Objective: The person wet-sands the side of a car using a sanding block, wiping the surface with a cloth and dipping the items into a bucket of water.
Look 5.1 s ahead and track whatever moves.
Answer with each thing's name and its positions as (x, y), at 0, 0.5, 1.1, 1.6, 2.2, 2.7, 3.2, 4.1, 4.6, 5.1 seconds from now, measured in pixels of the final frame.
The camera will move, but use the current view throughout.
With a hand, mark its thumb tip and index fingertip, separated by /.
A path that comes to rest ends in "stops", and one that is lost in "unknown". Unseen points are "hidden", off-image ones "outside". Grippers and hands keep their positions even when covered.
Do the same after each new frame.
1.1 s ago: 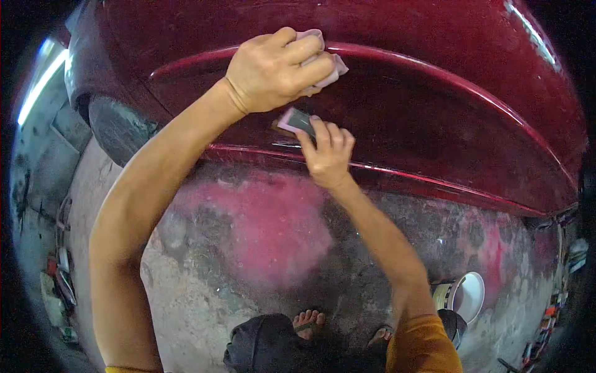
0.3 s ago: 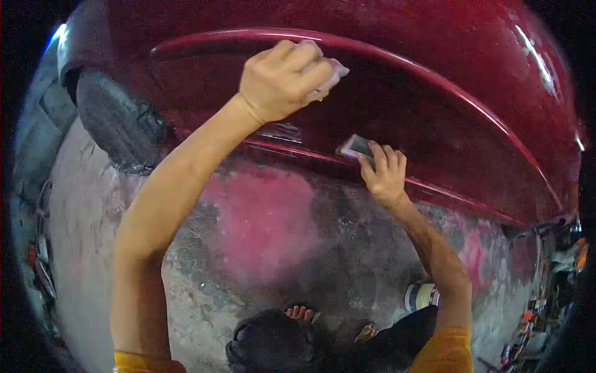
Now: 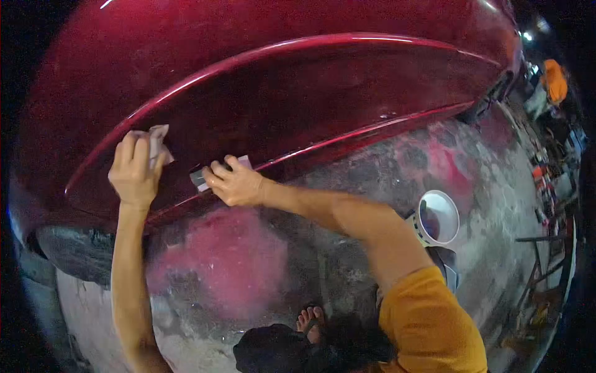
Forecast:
pale pink cloth: (155, 146) (306, 159) (413, 231) hidden hidden hidden (428, 234) (182, 165) (100, 196) (77, 214)
pink sanding block wrapped in dark sandpaper: (219, 174) (442, 152) (442, 220) (431, 212) (432, 229) hidden hidden (366, 155) (310, 111) (146, 156)
left hand: (159, 148)/(149, 133) (315, 147)/(308, 140) (422, 225)/(418, 218) (413, 225)/(410, 222) (423, 239)/(415, 234) (422, 231)/(417, 230) (431, 227)/(428, 225) (170, 156)/(159, 159) (96, 185)/(88, 196) (68, 214)/(73, 220)
right hand: (221, 192)/(219, 180) (438, 164)/(443, 151) (442, 216)/(445, 219) (429, 220)/(435, 218) (426, 213)/(426, 212) (418, 228)/(418, 225) (439, 211)/(439, 215) (372, 134)/(357, 141) (299, 105)/(325, 97) (158, 162)/(138, 159)

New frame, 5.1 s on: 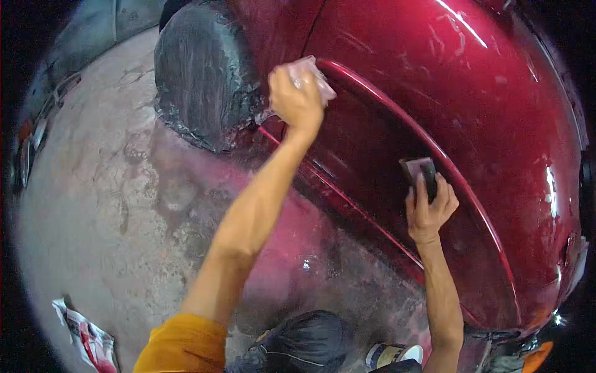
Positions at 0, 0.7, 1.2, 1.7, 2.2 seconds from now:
pale pink cloth: (309, 81) (313, 84) (303, 83) (312, 88) (324, 88)
pink sanding block wrapped in dark sandpaper: (422, 179) (379, 147) (365, 147) (347, 147) (316, 136)
left hand: (307, 67)/(294, 72) (313, 65)/(301, 71) (301, 67)/(289, 72) (314, 73)/(303, 72) (326, 72)/(318, 66)
right hand: (416, 188)/(420, 174) (380, 167)/(384, 154) (366, 166)/(369, 154) (351, 170)/(352, 157) (291, 150)/(294, 137)

